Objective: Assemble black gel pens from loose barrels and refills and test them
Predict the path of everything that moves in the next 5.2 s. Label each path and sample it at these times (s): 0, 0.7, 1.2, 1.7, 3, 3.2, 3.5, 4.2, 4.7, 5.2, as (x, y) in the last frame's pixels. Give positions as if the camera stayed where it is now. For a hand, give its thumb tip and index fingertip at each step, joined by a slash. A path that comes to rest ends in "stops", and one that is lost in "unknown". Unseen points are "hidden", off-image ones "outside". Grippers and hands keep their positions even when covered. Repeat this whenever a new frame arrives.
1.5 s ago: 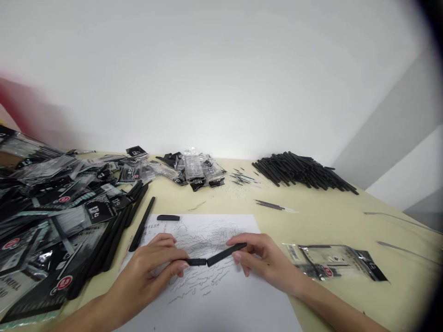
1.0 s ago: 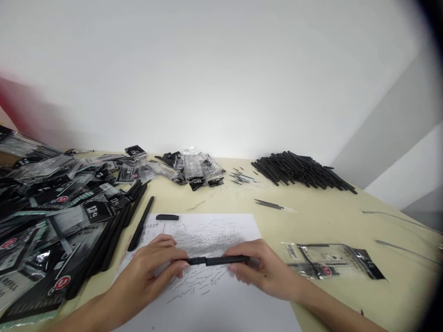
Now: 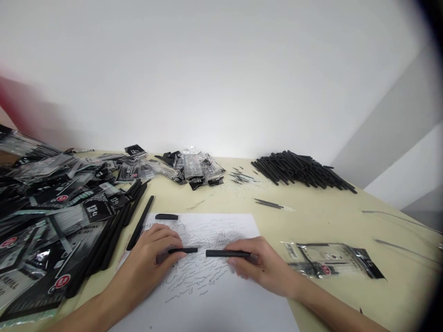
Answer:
right hand: (229, 260)/(223, 261) (229, 261)/(222, 264) (228, 262)/(222, 263) (228, 262)/(222, 264) (229, 265)/(224, 269) stops

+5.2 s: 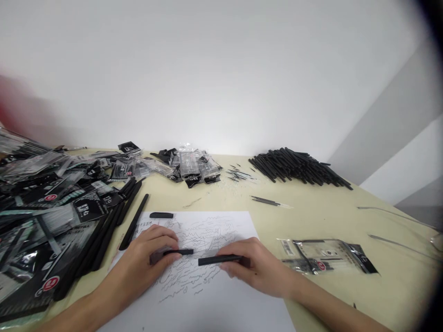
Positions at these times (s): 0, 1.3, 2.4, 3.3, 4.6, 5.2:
black pen barrel: (221, 259) (221, 259) (220, 259) (220, 260) (225, 247) (235, 230)
left hand: (178, 252)/(180, 253) (179, 252)/(179, 253) (178, 253)/(179, 254) (179, 252)/(180, 253) (174, 250)/(176, 244) (170, 248)/(180, 244)
right hand: (223, 266)/(216, 268) (223, 266)/(216, 268) (223, 266)/(217, 269) (223, 267)/(217, 269) (227, 251)/(220, 254) (239, 231)/(234, 233)

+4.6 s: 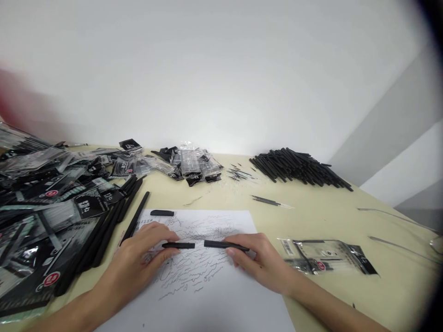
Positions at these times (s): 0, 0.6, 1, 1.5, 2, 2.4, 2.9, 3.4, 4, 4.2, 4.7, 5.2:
black pen grip section: (179, 245) (178, 243) (177, 241) (176, 242) (176, 240) (177, 240) (179, 242) (181, 248) (187, 260) (188, 265) stops
black pen barrel: (226, 245) (236, 229) (268, 198) (272, 203) (266, 211) (241, 276) (243, 279) (244, 277) (242, 292) (240, 298) (231, 309) (230, 309)
thin gel ink refill: (266, 198) (266, 198) (266, 198) (266, 198) (262, 200) (222, 244) (218, 244) (217, 247) (213, 257) (209, 262) (202, 270) (197, 267)
left hand: (175, 248)/(177, 241) (171, 245)/(181, 241) (171, 244)/(178, 241) (170, 244)/(179, 241) (170, 243)/(178, 238) (172, 246)/(178, 238) (173, 247)/(179, 240) (174, 250)/(183, 248) (181, 263)/(189, 261) (182, 268)/(192, 265) (185, 272)/(194, 267) (185, 267)/(193, 264)
right hand: (229, 249)/(221, 252) (241, 230)/(235, 232) (269, 201)/(268, 194) (280, 203)/(276, 202) (269, 208)/(265, 206) (234, 252)/(237, 256) (235, 250)/(236, 255) (235, 249)/(236, 252) (231, 258)/(236, 264) (228, 262)/(235, 268) (219, 270)/(228, 276) (217, 274)/(222, 270)

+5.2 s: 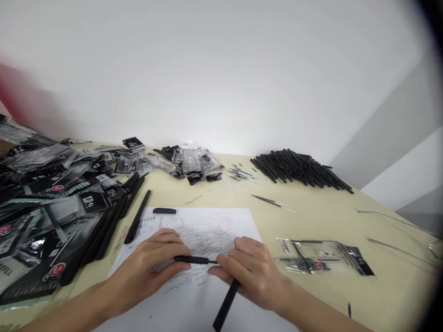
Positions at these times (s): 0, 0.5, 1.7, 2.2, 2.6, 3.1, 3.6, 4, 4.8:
black pen grip section: (191, 259) (181, 237) (177, 232) (177, 232) (178, 233) (179, 237) (181, 238) (182, 241) (183, 244)
black pen barrel: (228, 302) (256, 226) (242, 220) (242, 219) (241, 219) (234, 227) (228, 233) (227, 234) (225, 237)
thin gel ink refill: (197, 260) (189, 236) (185, 230) (185, 230) (186, 231) (187, 235) (189, 238) (191, 240) (192, 243)
left hand: (185, 262)/(193, 259) (176, 243)/(179, 238) (174, 239)/(175, 234) (174, 239)/(174, 234) (174, 241)/(176, 235) (175, 242)/(177, 236) (175, 245)/(178, 238) (178, 245)/(181, 240) (178, 249)/(183, 246)
right hand: (215, 269)/(221, 266) (246, 230)/(250, 218) (248, 219)/(247, 222) (248, 218)/(247, 222) (246, 219)/(245, 222) (241, 228)/(238, 227) (235, 236)/(232, 232) (233, 239)/(229, 236) (230, 241)/(228, 238)

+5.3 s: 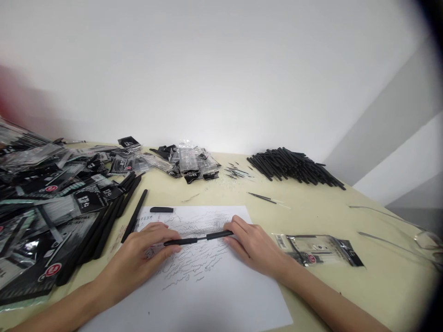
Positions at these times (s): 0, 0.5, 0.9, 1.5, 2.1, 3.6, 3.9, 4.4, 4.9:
black pen grip section: (181, 242) (181, 241) (182, 242) (182, 244) (182, 244) (185, 251) stops
black pen barrel: (222, 234) (222, 234) (222, 235) (221, 236) (221, 240) (219, 247) stops
left hand: (176, 247)/(181, 242) (177, 247)/(181, 242) (176, 247)/(181, 243) (177, 249)/(182, 245) (178, 250)/(182, 245) (181, 255)/(185, 253) stops
right hand: (227, 238)/(224, 234) (226, 239)/(224, 234) (226, 239)/(224, 236) (226, 240)/(224, 237) (225, 244)/(223, 241) (223, 254)/(220, 247) stops

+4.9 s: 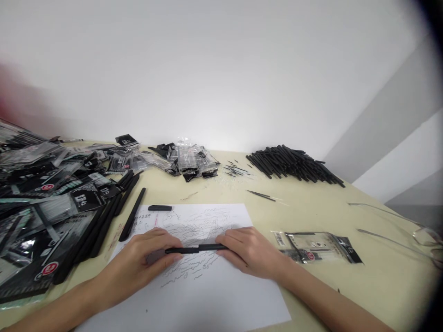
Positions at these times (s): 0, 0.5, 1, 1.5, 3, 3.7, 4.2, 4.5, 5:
black pen grip section: (182, 250) (183, 250) (182, 252) (182, 250) (178, 252) (176, 261) stops
black pen barrel: (217, 246) (218, 247) (217, 248) (217, 248) (215, 254) (212, 262) (210, 267) stops
left hand: (179, 255)/(184, 254) (179, 254)/(184, 254) (178, 256)/(184, 254) (177, 255)/(183, 256) (177, 257)/(183, 254) (179, 265)/(187, 260) (179, 267)/(190, 264) stops
right hand: (220, 253)/(218, 247) (219, 253)/(218, 246) (220, 254)/(218, 248) (223, 255)/(218, 246) (220, 261)/(214, 250) (217, 267)/(212, 256) (213, 276)/(207, 264) stops

